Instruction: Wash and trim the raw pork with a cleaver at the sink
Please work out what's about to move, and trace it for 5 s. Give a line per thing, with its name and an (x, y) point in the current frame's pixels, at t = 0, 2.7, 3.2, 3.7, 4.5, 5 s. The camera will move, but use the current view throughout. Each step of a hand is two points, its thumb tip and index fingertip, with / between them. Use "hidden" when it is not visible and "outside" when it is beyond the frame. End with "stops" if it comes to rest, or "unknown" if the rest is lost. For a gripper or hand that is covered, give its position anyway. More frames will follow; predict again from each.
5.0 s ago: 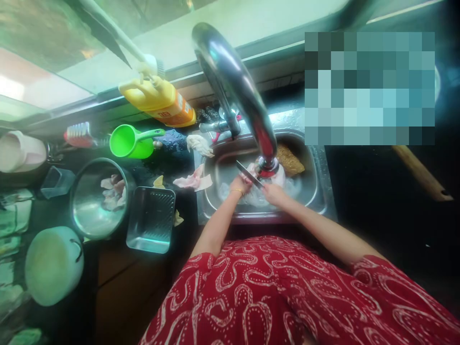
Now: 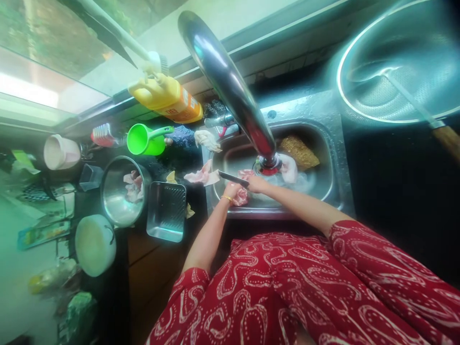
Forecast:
steel cleaver: (234, 179) (310, 199) (324, 203) (309, 169) (291, 161) (280, 156)
raw pork chunk: (241, 194) (248, 167) (194, 181) (123, 200) hidden hidden
raw pork chunk with pale skin: (289, 171) (289, 171) (289, 171) (289, 171) (268, 165) (264, 161)
left hand: (246, 186)/(241, 188) (261, 171)/(262, 157) unknown
right hand: (248, 189)/(245, 185) (311, 222)/(310, 211) (324, 225)/(324, 218) (314, 187)/(309, 181) (301, 183)/(293, 175) (293, 174)/(291, 166)

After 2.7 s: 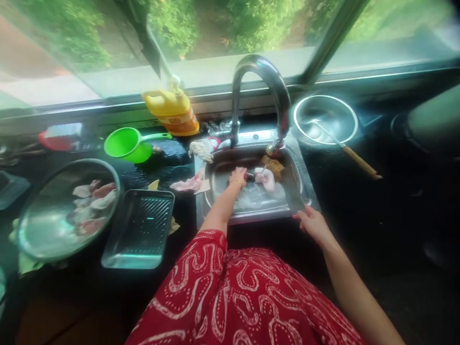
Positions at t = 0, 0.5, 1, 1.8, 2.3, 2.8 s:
steel cleaver: (293, 195) (303, 196) (287, 174) (273, 170) (263, 168) (243, 173)
raw pork chunk: (238, 176) (191, 183) (102, 197) hidden hidden hidden
raw pork chunk with pale skin: (268, 180) (268, 180) (268, 180) (252, 177) (249, 174) (232, 183)
right hand: (298, 212)/(294, 206) (307, 213)/(305, 211) (293, 187)/(288, 184) (283, 185)/(276, 181) (275, 180)/(272, 176) (256, 185)/(252, 183)

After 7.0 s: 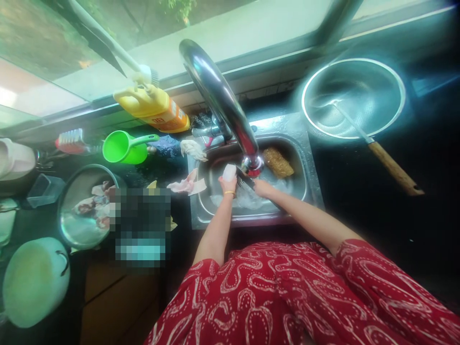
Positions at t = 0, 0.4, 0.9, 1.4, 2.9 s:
raw pork chunk with pale skin: (229, 173) (240, 184) (244, 181) hidden hidden
left hand: (234, 178)/(224, 174) (242, 191)/(237, 181) (245, 185)/(240, 182) (246, 185)/(242, 180) (248, 187)/(243, 185)
right hand: (254, 188)/(253, 185) (258, 191)/(257, 189) (265, 197)/(259, 193) (262, 196)/(258, 194) (262, 192)/(258, 189)

